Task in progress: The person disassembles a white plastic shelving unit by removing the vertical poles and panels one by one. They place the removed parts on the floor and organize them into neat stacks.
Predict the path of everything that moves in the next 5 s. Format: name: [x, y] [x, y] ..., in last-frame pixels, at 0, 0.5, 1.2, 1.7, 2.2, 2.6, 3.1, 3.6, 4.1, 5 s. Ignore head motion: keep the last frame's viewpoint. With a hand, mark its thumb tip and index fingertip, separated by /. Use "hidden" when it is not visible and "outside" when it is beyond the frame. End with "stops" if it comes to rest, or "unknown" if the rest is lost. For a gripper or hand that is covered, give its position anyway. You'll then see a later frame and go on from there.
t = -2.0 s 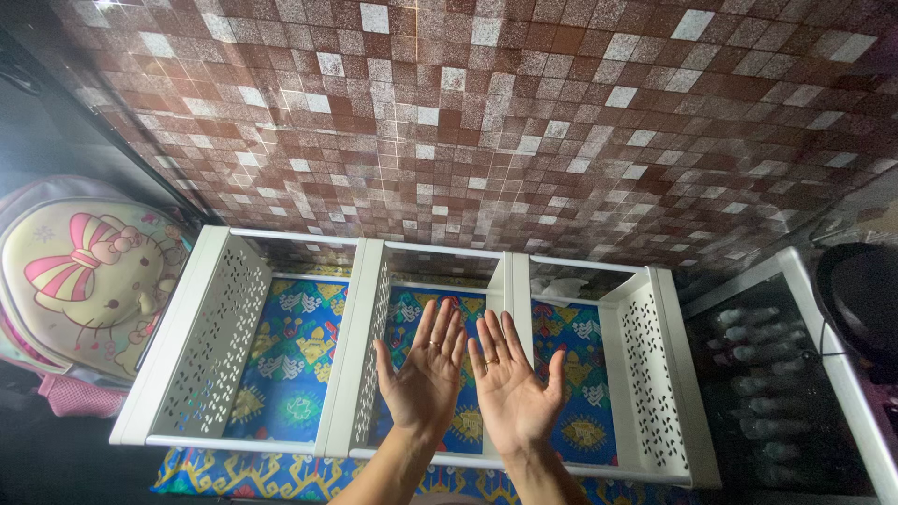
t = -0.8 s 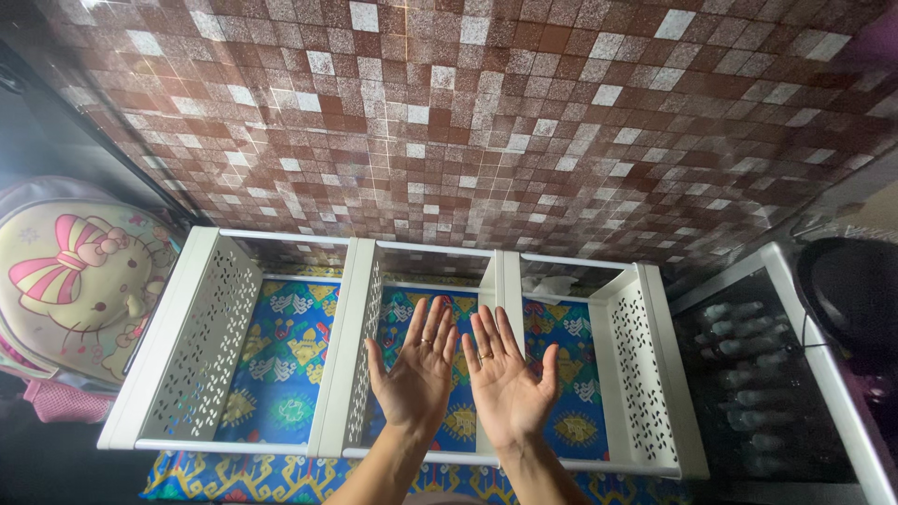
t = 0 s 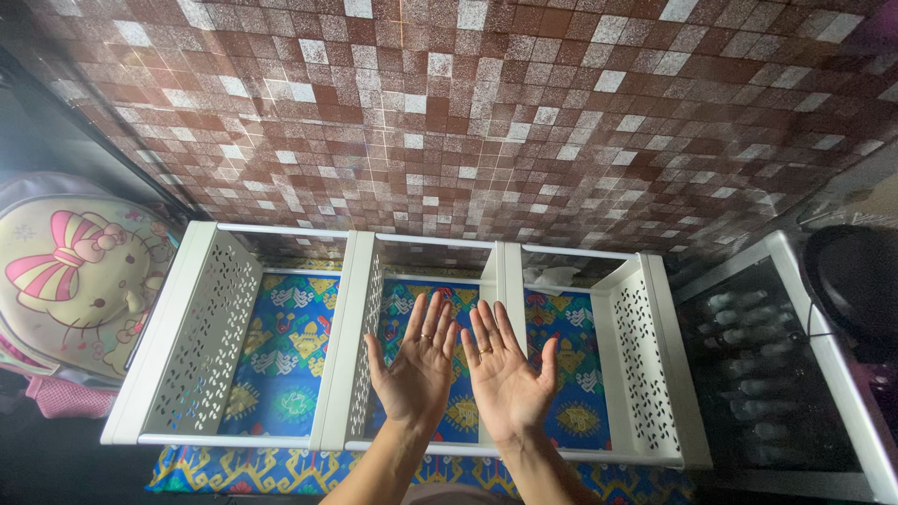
black caster wheel: hidden hidden hidden hidden hidden hidden [736, 467] [729, 453] [768, 454] [544, 350]
left hand: [364, 331]/[425, 294] [366, 330]/[427, 295] [365, 332]/[426, 294] [368, 333]/[425, 297] outside outside [642, 496]/[648, 438] [659, 467]/[685, 440] [663, 478]/[688, 471] [587, 297]/[591, 261]
right hand: [559, 337]/[494, 303] [559, 338]/[492, 303] [560, 337]/[495, 303] [561, 340]/[496, 304] [636, 360]/[625, 341] [703, 397]/[736, 399] [727, 444]/[733, 441] [720, 435]/[725, 435] [747, 431]/[764, 435] [683, 244]/[680, 250]

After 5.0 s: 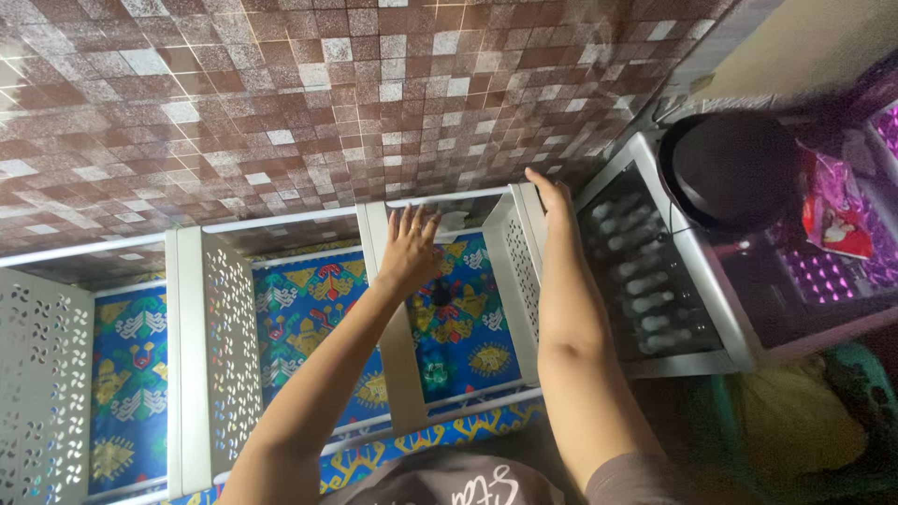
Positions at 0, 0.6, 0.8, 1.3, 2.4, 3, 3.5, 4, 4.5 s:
white plastic shelving unit: [281, 344] [281, 344] [281, 344] [281, 344] [262, 332] [247, 257] [241, 253] [241, 256] [251, 257]
white perforated tray: [522, 281] [522, 281] [522, 281] [522, 281] [564, 271] [534, 213] stops
white pole: [480, 408] [480, 408] [480, 408] [480, 408] [487, 406] [422, 353] [420, 341] stops
white pole: [449, 196] [449, 196] [449, 196] [449, 196] [520, 202] [505, 231] [503, 236] stops
white pole: [438, 244] [438, 244] [438, 244] [438, 244] hidden [453, 128] stops
black caster wheel: hidden [583, 173] [471, 219] [356, 412] stops
black caster wheel: hidden hidden hidden hidden hidden [605, 258] [613, 238] [617, 270] [457, 337]
left hand: [442, 249]/[436, 210] [424, 205]/[427, 195] [426, 204]/[425, 189] [377, 445]/[353, 370] [330, 308]/[307, 245] [329, 300]/[320, 291] stops
right hand: [534, 166]/[537, 172] [580, 164]/[584, 167] [471, 254]/[467, 244] [628, 282]/[626, 291] [635, 346]/[631, 319] [617, 214]/[618, 223] [614, 211]/[639, 211] [646, 238]/[633, 246] [454, 339]/[460, 314]

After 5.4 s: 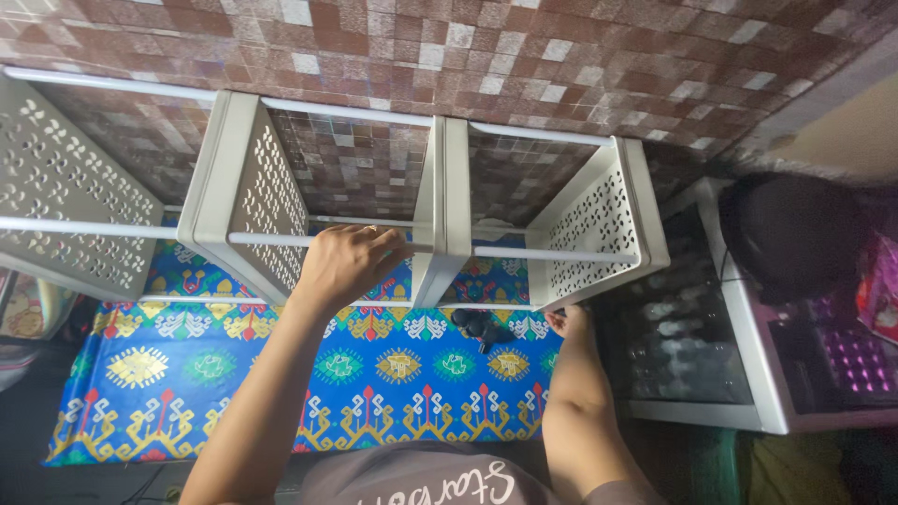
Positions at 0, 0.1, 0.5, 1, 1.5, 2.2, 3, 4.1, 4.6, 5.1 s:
white plastic shelving unit: [309, 203] [311, 206] [309, 207] [310, 209] [311, 207] [304, 205] [298, 200] [318, 331] [324, 323] [328, 322]
white perforated tray: [596, 224] [598, 225] [597, 211] [597, 226] [598, 229] [603, 222] [611, 213] [590, 320] [585, 342] [584, 315]
white pole: hidden hidden [497, 217] [502, 232] hidden hidden [497, 230] [508, 218] [519, 232] [539, 240]
white pole: [488, 307] [483, 305] [488, 294] [491, 308] [484, 312] [486, 317] [484, 307] [558, 420] [536, 441] [527, 451]
black caster wheel: hidden hidden hidden [573, 317] [479, 324] [475, 330] [475, 330] hidden hidden hidden
left hand: [408, 254]/[394, 242] [407, 254]/[391, 242] [405, 252]/[394, 242] [414, 252]/[396, 244] [412, 252]/[395, 246] [465, 263]/[473, 227] [446, 181]/[437, 158] [421, 443]/[422, 436] [371, 479]/[380, 473] [426, 231]/[411, 220]
right hand: [554, 286]/[542, 304] [556, 281]/[543, 296] [563, 272]/[556, 271] [578, 302]/[584, 316] [480, 319]/[492, 306] [488, 258]/[483, 244] [468, 126]/[469, 122] [469, 436]/[475, 423] [449, 451]/[459, 441] [482, 251]/[485, 224]

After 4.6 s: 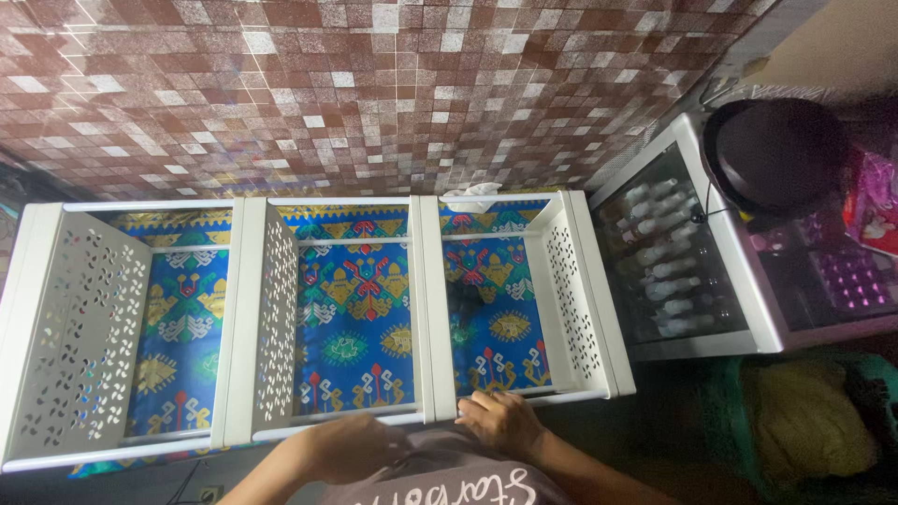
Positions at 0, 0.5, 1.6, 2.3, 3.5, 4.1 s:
white plastic shelving unit: [323, 316] [328, 314] [290, 247] [285, 260] [222, 273] [236, 262]
white perforated tray: [578, 297] [575, 271] [659, 242] [600, 251] [609, 315] [533, 299]
white pole: [498, 198] [520, 203] [602, 242] [556, 325] [726, 295] [551, 390]
white pole: [540, 400] [534, 410] [542, 135] [532, 169] [769, 204] [658, 340]
white pole: hidden hidden [511, 303] [494, 257] [536, 203] [566, 177]
white pole: hidden hidden [516, 395] hidden [481, 262] [488, 166]
left hand: [386, 457]/[394, 450] [406, 211]/[390, 201] [397, 236]/[359, 225] [450, 336]/[422, 303] [451, 354]/[429, 322] [514, 395]/[526, 364]
right hand: [458, 420]/[467, 409] [464, 222]/[464, 194] [514, 213]/[493, 202] [498, 323]/[481, 303] [717, 260]/[723, 255] [556, 360]/[552, 358]

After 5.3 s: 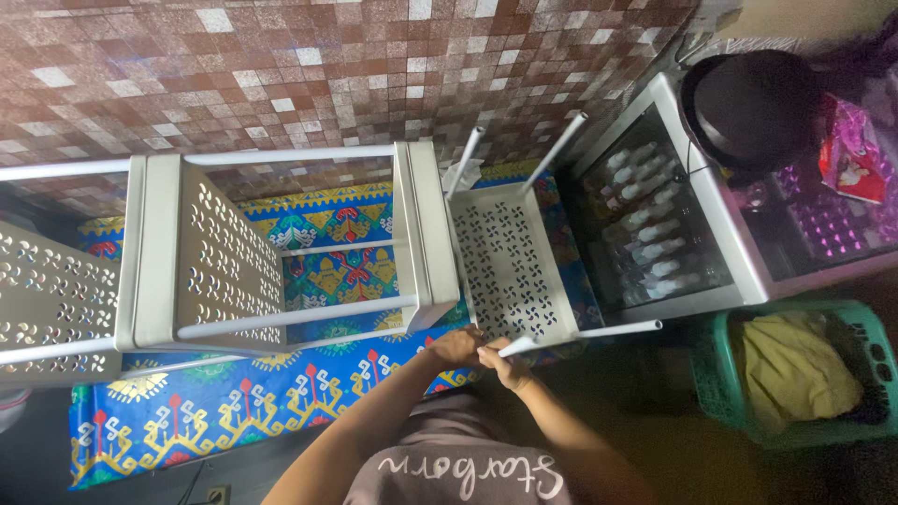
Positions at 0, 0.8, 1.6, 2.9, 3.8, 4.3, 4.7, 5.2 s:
white perforated tray: [508, 267] [516, 263] [525, 256] [520, 349] [415, 347] [423, 350] [402, 362] [395, 360]
white pole: [508, 349] [442, 242] stops
white pole: [617, 330] [627, 325] [608, 336] [466, 413] [321, 423] [364, 428] [479, 220] [451, 233]
white pole: [554, 151] [568, 152] [599, 157] [672, 344] [548, 389] [555, 395] [561, 411] [556, 397]
white pole: [463, 164] [476, 155] [506, 138] [601, 247] [516, 273] [526, 276] [501, 285] [492, 275]
left hand: [489, 364]/[489, 348] [504, 361]/[502, 329] [545, 345]/[562, 325] [353, 367]/[350, 337] [317, 420]/[336, 387] [329, 417]/[331, 405] [325, 440]/[321, 428] [329, 443]/[324, 430]
right hand: [477, 346]/[496, 362] [495, 300]/[514, 295] [572, 310]/[574, 335] [441, 420]/[463, 432] [307, 425]/[327, 425] [322, 433]/[336, 426] [460, 251]/[477, 235] [428, 259]/[430, 234]

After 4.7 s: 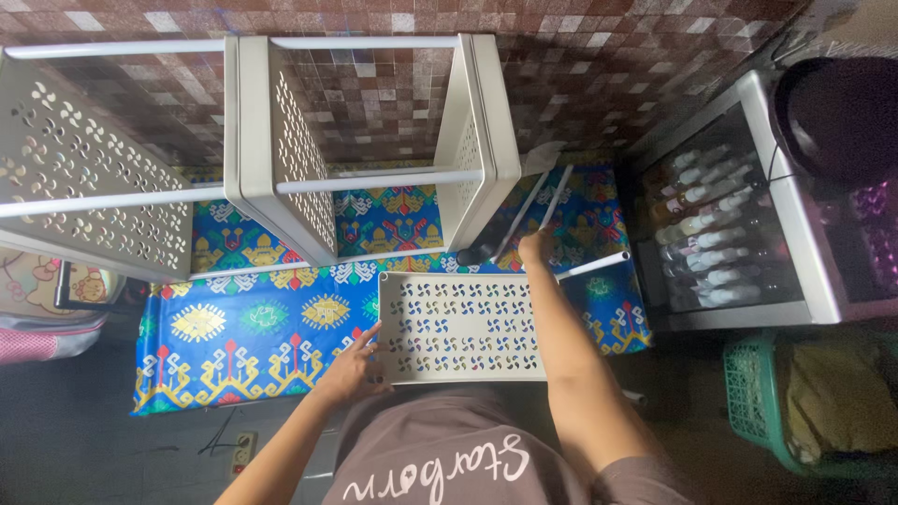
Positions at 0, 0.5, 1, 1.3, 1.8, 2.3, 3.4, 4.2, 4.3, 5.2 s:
white perforated tray: [470, 327] [464, 325] [436, 322] [473, 326] [389, 324] stops
white pole: [554, 201] [540, 208] [515, 220] stops
white pole: [629, 396] [626, 381] [576, 382] [599, 409] [512, 364] [599, 345] [520, 223] stops
white pole: [592, 265] [585, 254] [570, 260] [608, 285] [496, 242] [508, 256] [489, 257] [491, 262] [489, 265] [535, 212]
left hand: [388, 389]/[385, 377] [392, 392]/[387, 379] [362, 390]/[365, 349] [404, 372]/[388, 345] [464, 339]/[473, 316] [483, 351]/[489, 322] [467, 348]/[466, 291] [467, 348]/[469, 289] [467, 347]/[471, 289] [401, 301]/[392, 278]
right hand: [529, 229]/[548, 216] [496, 233]/[502, 208] [570, 392]/[576, 383] [545, 426]/[559, 420] [480, 357]/[485, 363] [538, 309]/[543, 331] [472, 267]/[472, 263] [468, 249]/[473, 274] [468, 256]/[475, 279] [525, 244]/[532, 218]

